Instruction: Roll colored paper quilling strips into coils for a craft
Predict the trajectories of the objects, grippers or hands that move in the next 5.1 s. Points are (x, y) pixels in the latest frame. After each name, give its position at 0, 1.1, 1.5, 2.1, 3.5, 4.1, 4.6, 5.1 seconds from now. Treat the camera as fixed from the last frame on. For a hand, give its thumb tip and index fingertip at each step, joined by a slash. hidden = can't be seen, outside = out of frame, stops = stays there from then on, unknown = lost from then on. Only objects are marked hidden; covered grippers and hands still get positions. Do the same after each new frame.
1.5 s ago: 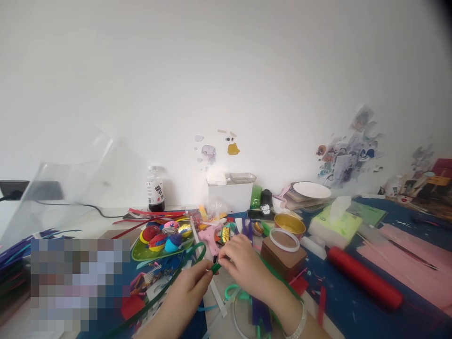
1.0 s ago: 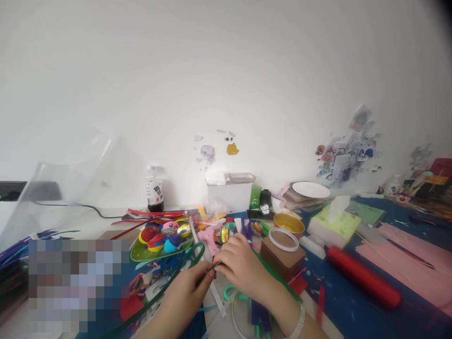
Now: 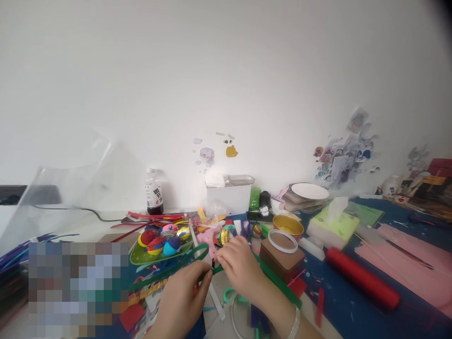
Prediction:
long green paper strip: (201, 250) (187, 216) (278, 275) (279, 280) (219, 277) (205, 264) (227, 268) (210, 270)
left hand: (211, 272)/(211, 280) (171, 243)/(172, 240) (218, 300)/(213, 313) (213, 298)/(231, 282) (222, 305)/(217, 327) (195, 255)/(196, 229) (217, 289)/(231, 292) (178, 259)/(186, 267)
right hand: (221, 255)/(217, 266) (240, 233)/(236, 238) (220, 260)/(208, 247) (225, 244)/(221, 236) (239, 230)/(234, 234) (233, 236)/(230, 241) (229, 247)/(224, 252) (236, 241)/(232, 246)

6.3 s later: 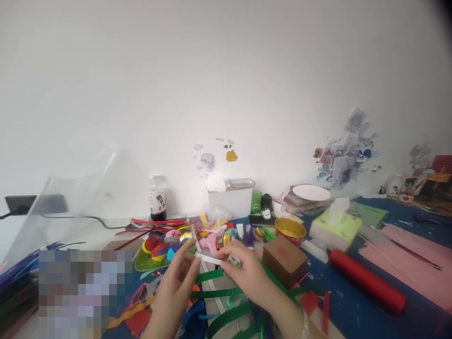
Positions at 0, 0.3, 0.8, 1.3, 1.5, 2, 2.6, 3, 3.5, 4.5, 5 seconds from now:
long green paper strip: (222, 294) (228, 299) (227, 304) (226, 304) (225, 307) (224, 305) (219, 308) (224, 302) (235, 297) (224, 303) (208, 282)
white tape roll: (212, 258) (218, 265) (211, 255) (205, 252) (206, 253) (206, 251) (203, 252) (211, 259) (223, 261) (218, 274) (244, 272)
short white tape piece: hidden hidden hidden hidden hidden hidden hidden hidden hidden (211, 252) (195, 244)
left hand: (198, 256)/(197, 245) (208, 264)/(207, 269) (213, 274)/(213, 268) (212, 274)/(211, 267) (211, 276)/(212, 267) (210, 276)/(213, 267) (209, 273)/(205, 275) (212, 275)/(207, 281) (209, 272)/(205, 280) (206, 262)/(206, 271) (194, 253)/(194, 266)
right hand: (223, 262)/(214, 257) (229, 251)/(220, 252) (225, 256)/(218, 258) (224, 256)/(221, 253) (224, 256)/(220, 255) (224, 258)/(221, 260) (223, 264)/(219, 271) (224, 254)/(224, 258) (240, 238)/(239, 231) (225, 275)/(223, 277) (266, 258)/(267, 253)

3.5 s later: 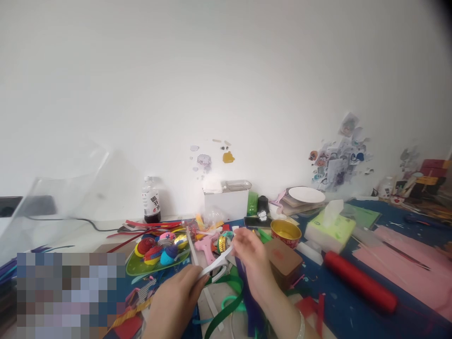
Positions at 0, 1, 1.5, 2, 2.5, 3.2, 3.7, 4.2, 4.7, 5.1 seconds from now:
long green paper strip: (230, 301) (218, 308) (202, 286) (233, 299) (222, 277) (209, 291) (201, 295) (208, 292) (209, 278) (210, 279)
white tape roll: (218, 264) (212, 278) (236, 275) (239, 271) (284, 249) stops
short white tape piece: hidden (206, 255) (190, 247) (217, 273) (208, 269) (195, 263) (224, 262) (223, 266) (208, 284) (205, 291)
left hand: (204, 276)/(200, 284) (201, 266)/(201, 275) (189, 257)/(189, 270) (208, 278)/(213, 283) (175, 260)/(176, 280) (196, 274)/(195, 276) (171, 261)/(172, 257) (182, 252)/(182, 264) (212, 272)/(213, 283) (213, 270)/(213, 287)
right hand: (235, 240)/(235, 233) (219, 278)/(217, 281) (261, 261)/(262, 255) (223, 272)/(220, 268) (273, 240)/(266, 246) (208, 283)/(207, 279) (217, 265)/(214, 243) (240, 239)/(238, 230) (218, 259)/(220, 250) (215, 262)/(217, 253)

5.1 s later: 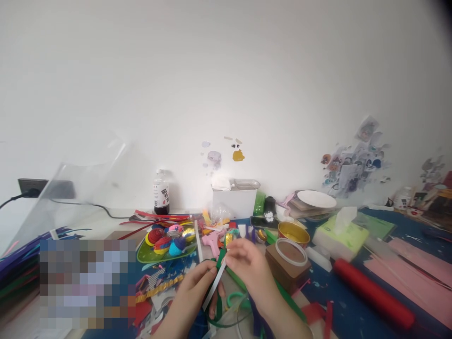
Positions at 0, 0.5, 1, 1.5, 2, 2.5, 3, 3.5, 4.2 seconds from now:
long green paper strip: (219, 273) (218, 272) (220, 267) (220, 271) (224, 275) (211, 295) (212, 264) (215, 268) (219, 262)
short white tape piece: (215, 284) (216, 283) (222, 263) (227, 265) (236, 256) hidden hidden hidden (227, 247)
left hand: (222, 264)/(221, 281) (225, 267)/(223, 283) (225, 268)/(222, 279) (227, 273)/(226, 291) (227, 275)/(223, 293) (218, 271)/(220, 277) (215, 275)/(220, 277) (213, 271)/(217, 277) (214, 268)/(213, 280)
right hand: (225, 257)/(227, 249) (229, 255)/(227, 249) (234, 251)/(226, 237) (237, 245)/(237, 256) (252, 233)/(251, 232) (225, 263)/(215, 269) (223, 266)/(212, 268) (224, 265)/(213, 267) (222, 266)/(224, 256)

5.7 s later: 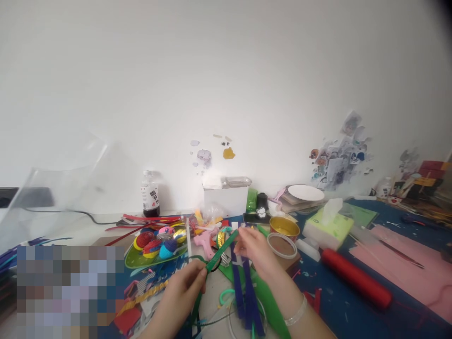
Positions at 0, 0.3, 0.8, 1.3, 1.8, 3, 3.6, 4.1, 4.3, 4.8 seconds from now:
long green paper strip: (218, 256) (216, 255) (202, 255) (216, 262) (206, 295) (206, 298) (203, 299) (212, 301) (210, 302) (190, 284)
left hand: (210, 267)/(206, 283) (210, 267)/(206, 284) (204, 264)/(206, 285) (217, 278)/(218, 300) (208, 266)/(206, 279) (207, 265)/(205, 284) (210, 264)/(205, 281) (208, 264)/(215, 273) (210, 263)/(215, 270) (155, 237)/(157, 238)
right hand: (239, 228)/(236, 235) (234, 232)/(229, 239) (228, 237)/(223, 241) (225, 239)/(223, 245) (211, 267)/(209, 277) (210, 264)/(203, 267) (208, 265)/(201, 270) (208, 262)/(205, 271) (209, 263)/(204, 259) (204, 302)/(200, 268)

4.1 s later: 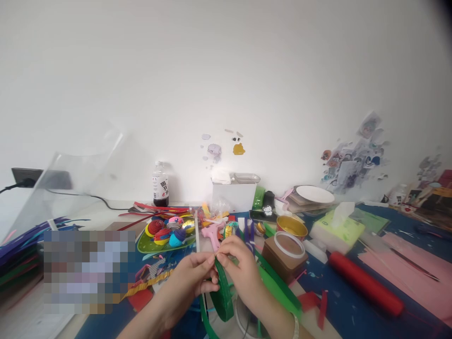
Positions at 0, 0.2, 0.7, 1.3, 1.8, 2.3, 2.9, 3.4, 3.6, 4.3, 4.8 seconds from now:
long green paper strip: (222, 290) (220, 291) (201, 272) (188, 272) (215, 251) (222, 260) (270, 247) stops
left hand: (220, 255)/(225, 264) (221, 254)/(225, 261) (169, 224)/(171, 226) (98, 223)/(104, 218) (199, 240)/(201, 241) (215, 252)/(216, 259) (223, 260)/(221, 273) (220, 252)/(221, 261) (221, 263)/(216, 274) (224, 266)/(219, 275) (226, 278)/(219, 282)
right hand: (219, 253)/(215, 261) (219, 254)/(215, 250) (214, 290)/(210, 258) (267, 229)/(270, 214) (220, 262)/(214, 243) (226, 255)/(213, 245) (219, 263)/(217, 267) (221, 259)/(214, 262) (219, 268)/(209, 261) (218, 270)/(212, 269) (211, 278)/(208, 276)

